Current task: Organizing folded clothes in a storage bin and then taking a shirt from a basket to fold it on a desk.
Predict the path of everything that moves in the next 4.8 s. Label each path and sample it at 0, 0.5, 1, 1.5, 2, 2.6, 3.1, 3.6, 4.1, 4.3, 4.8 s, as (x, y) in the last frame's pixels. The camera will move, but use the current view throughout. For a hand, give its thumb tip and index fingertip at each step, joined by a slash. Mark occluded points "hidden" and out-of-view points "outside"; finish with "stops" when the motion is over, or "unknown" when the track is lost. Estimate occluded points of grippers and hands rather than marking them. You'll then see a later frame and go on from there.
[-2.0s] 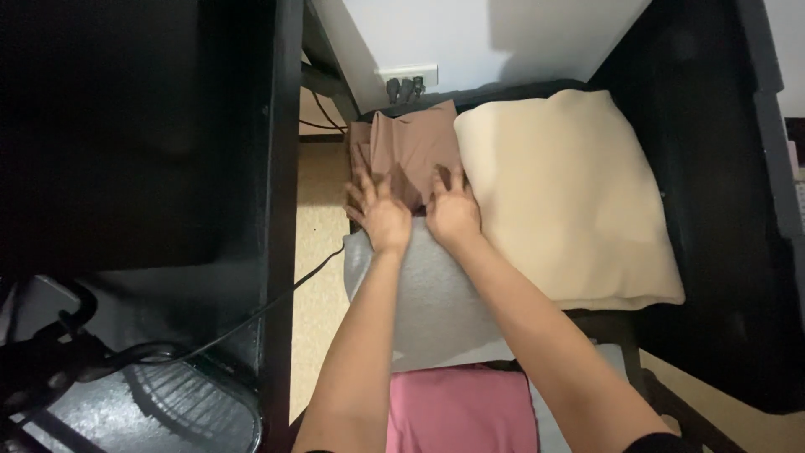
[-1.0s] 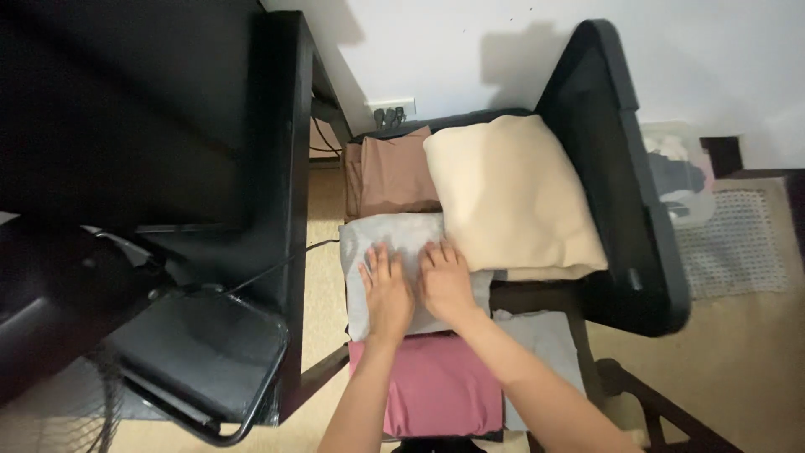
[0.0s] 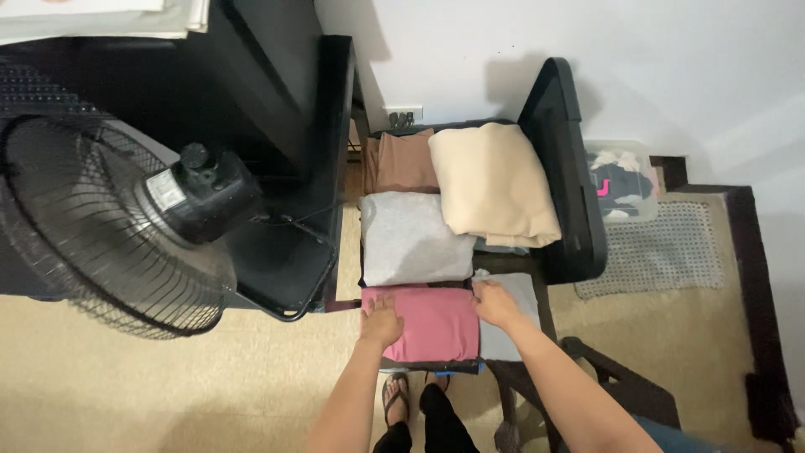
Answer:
folded pink shirt: (425, 323) (425, 323) (425, 323) (425, 323) (423, 324) (429, 329) (433, 336) (436, 352) (432, 366) (432, 363) (438, 323)
left hand: (401, 319)/(388, 293) (381, 361)/(374, 336) (374, 382)/(368, 362) (398, 360)/(393, 360) (404, 347)/(404, 350) (413, 338)/(413, 335) (418, 350)/(415, 340) (408, 364)/(410, 360) (393, 370)/(396, 351) (397, 366)/(400, 346) (415, 331)/(404, 314)
right hand: (473, 298)/(474, 285) (464, 344)/(471, 332) (449, 373)/(457, 362) (460, 369)/(469, 354) (458, 372)/(469, 347) (474, 361)/(475, 363) (477, 349)/(483, 344) (507, 359)/(493, 350) (484, 384)/(479, 370) (481, 382)/(478, 369) (489, 353)/(486, 333)

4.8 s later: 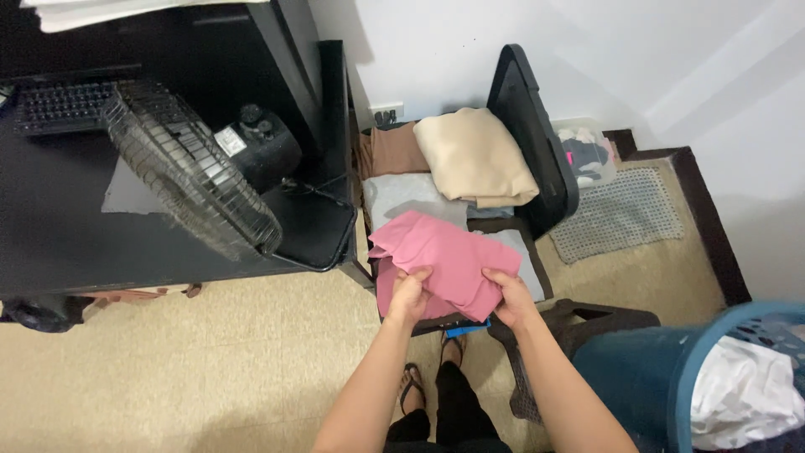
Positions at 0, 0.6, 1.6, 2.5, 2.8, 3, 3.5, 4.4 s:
folded pink shirt: (445, 260) (457, 203) (418, 146) (392, 143) (403, 129) (405, 147) (391, 156) (391, 156)
folded cream blanket: (475, 156) (475, 156) (490, 152) (484, 142) (489, 141) (487, 137) (488, 143) (471, 157)
left hand: (430, 267)/(418, 260) (440, 202)/(443, 199) (413, 150)/(409, 149) (393, 145)/(381, 143) (405, 135)/(394, 133) (408, 156)/(395, 158) (413, 169)/(404, 169) (409, 210)/(403, 207)
right hand: (487, 269)/(483, 259) (496, 197)/(489, 190) (458, 174)/(461, 168) (483, 144)/(486, 128) (490, 142)/(494, 128) (487, 140)/(491, 125) (465, 150)/(473, 134) (458, 205)/(466, 187)

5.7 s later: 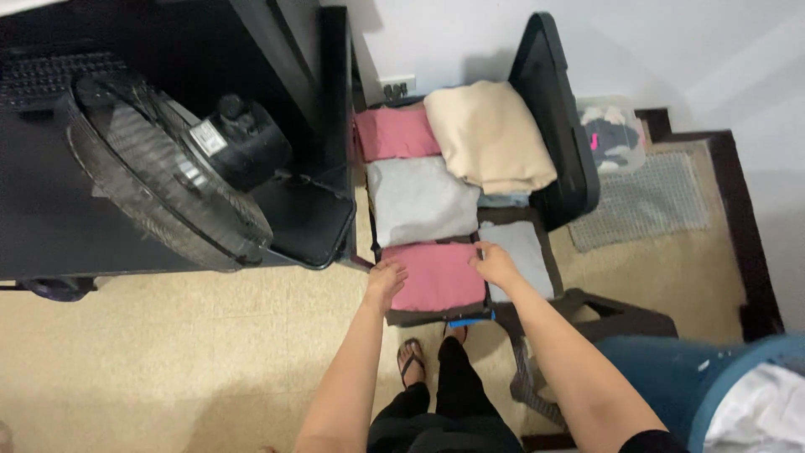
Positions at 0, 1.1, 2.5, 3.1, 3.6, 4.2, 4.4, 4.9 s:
folded pink garment: (434, 276) (436, 266) (453, 240) (449, 222) (434, 161) (443, 133) (434, 128) (411, 121)
left hand: (397, 265)/(399, 259) (413, 290)/(414, 286) (420, 268)/(427, 266) (429, 232)/(426, 225) (431, 164)/(429, 159) (428, 132)/(425, 132) (419, 128)/(415, 128) (407, 130)/(396, 130)
right hand: (469, 259)/(476, 244) (465, 286)/(458, 291) (478, 266)/(478, 253) (498, 232)/(488, 231) (515, 179)/(499, 195) (493, 114)/(494, 108) (482, 106)/(483, 96) (463, 112)/(470, 92)

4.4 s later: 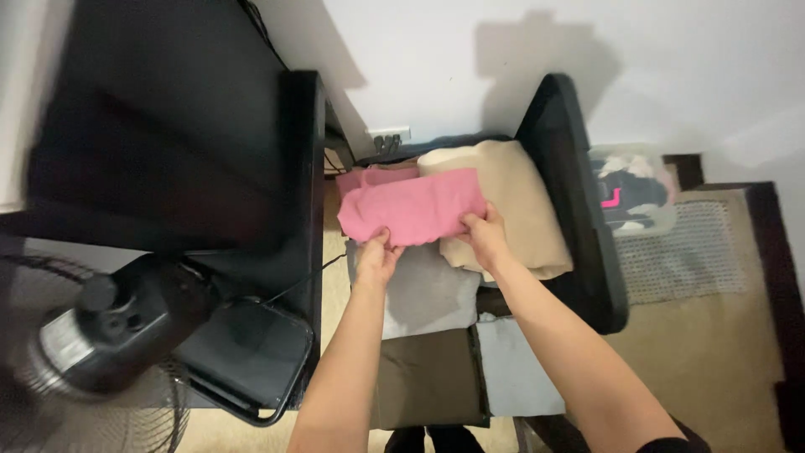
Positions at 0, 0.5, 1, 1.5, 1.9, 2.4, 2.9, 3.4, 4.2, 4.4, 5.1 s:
folded pink garment: (413, 208) (387, 194) (381, 206) stops
small folded light blue garment: (514, 370) (514, 370) (514, 370) (514, 370) (514, 370) (514, 370) (514, 370) (514, 370) (514, 367) (515, 368) (508, 354)
left hand: (385, 228)/(383, 223) (373, 223)/(362, 219) (397, 252)/(390, 247) (395, 304)/(398, 295) (387, 351)/(390, 340) (376, 405)/(382, 391) (387, 424)/(395, 411) (397, 433)/(403, 419) (406, 420)/(409, 410) (407, 429)/(412, 418) (394, 442)/(398, 430)
right hand: (464, 214)/(467, 198) (440, 214)/(452, 184) (453, 235)/(454, 220) (472, 287)/(468, 279) (475, 337)/(472, 327) (482, 403)/(478, 391) (503, 442)/(498, 428) (520, 437)/(522, 424) (530, 408)/(558, 404) (529, 411)/(548, 410) (527, 405)/(546, 386)

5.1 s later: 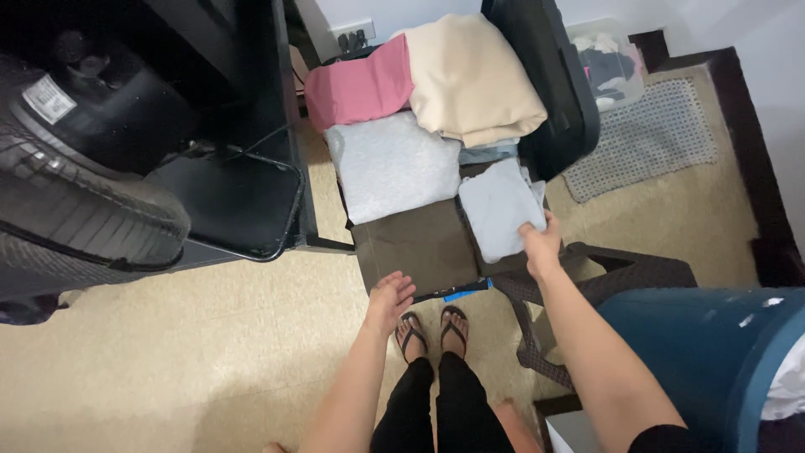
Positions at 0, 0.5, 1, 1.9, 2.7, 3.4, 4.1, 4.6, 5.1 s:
small folded light blue garment: (502, 209) (502, 184) (505, 93) (448, 124) stops
left hand: (397, 280)/(400, 273) (404, 261)/(408, 254) (399, 234)/(402, 230) (402, 200)/(403, 197) (370, 226)/(374, 215) (352, 252)/(357, 240) (372, 313)/(381, 298) (419, 344)/(429, 323) (588, 412)/(601, 396)
right hand: (522, 227)/(540, 211) (522, 203)/(539, 185) (526, 111)/(541, 92) (483, 142)/(480, 139) (463, 190)/(454, 188) (428, 237)/(422, 229) (419, 318)/(411, 303) (456, 361)/(447, 340) (668, 415)/(655, 389)

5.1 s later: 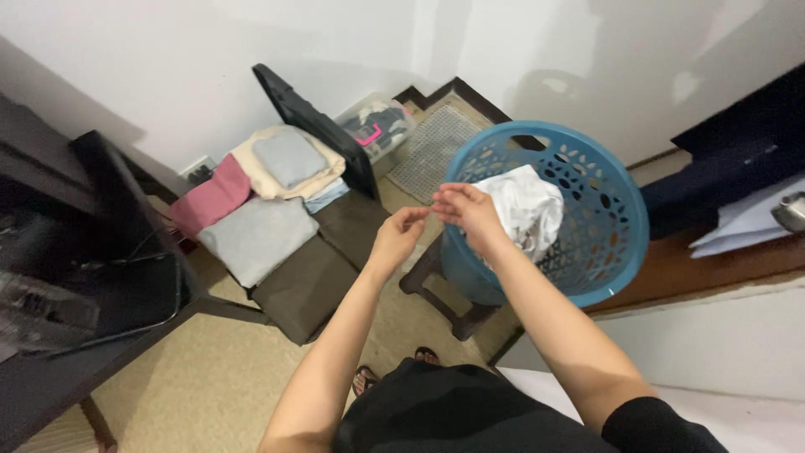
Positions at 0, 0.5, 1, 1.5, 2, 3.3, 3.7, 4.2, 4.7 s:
crumpled white shirt: (522, 211) (522, 211) (512, 205) (497, 122) (459, 128) (313, 206) (247, 271) (81, 370) outside
left hand: (420, 221)/(425, 212) (462, 221)/(464, 206) (465, 222)/(465, 193) (459, 199)/(446, 169) (466, 115)/(460, 104) (310, 224)/(299, 231) (311, 322)/(258, 276) (121, 374)/(87, 364) outside
right hand: (448, 192)/(441, 188) (463, 213)/(465, 200) (483, 194)/(483, 190) (478, 136)/(459, 116) (463, 201)/(520, 155) (345, 155)/(331, 151) (269, 187)/(258, 171) (139, 274)/(123, 267) (27, 361)/(13, 307)

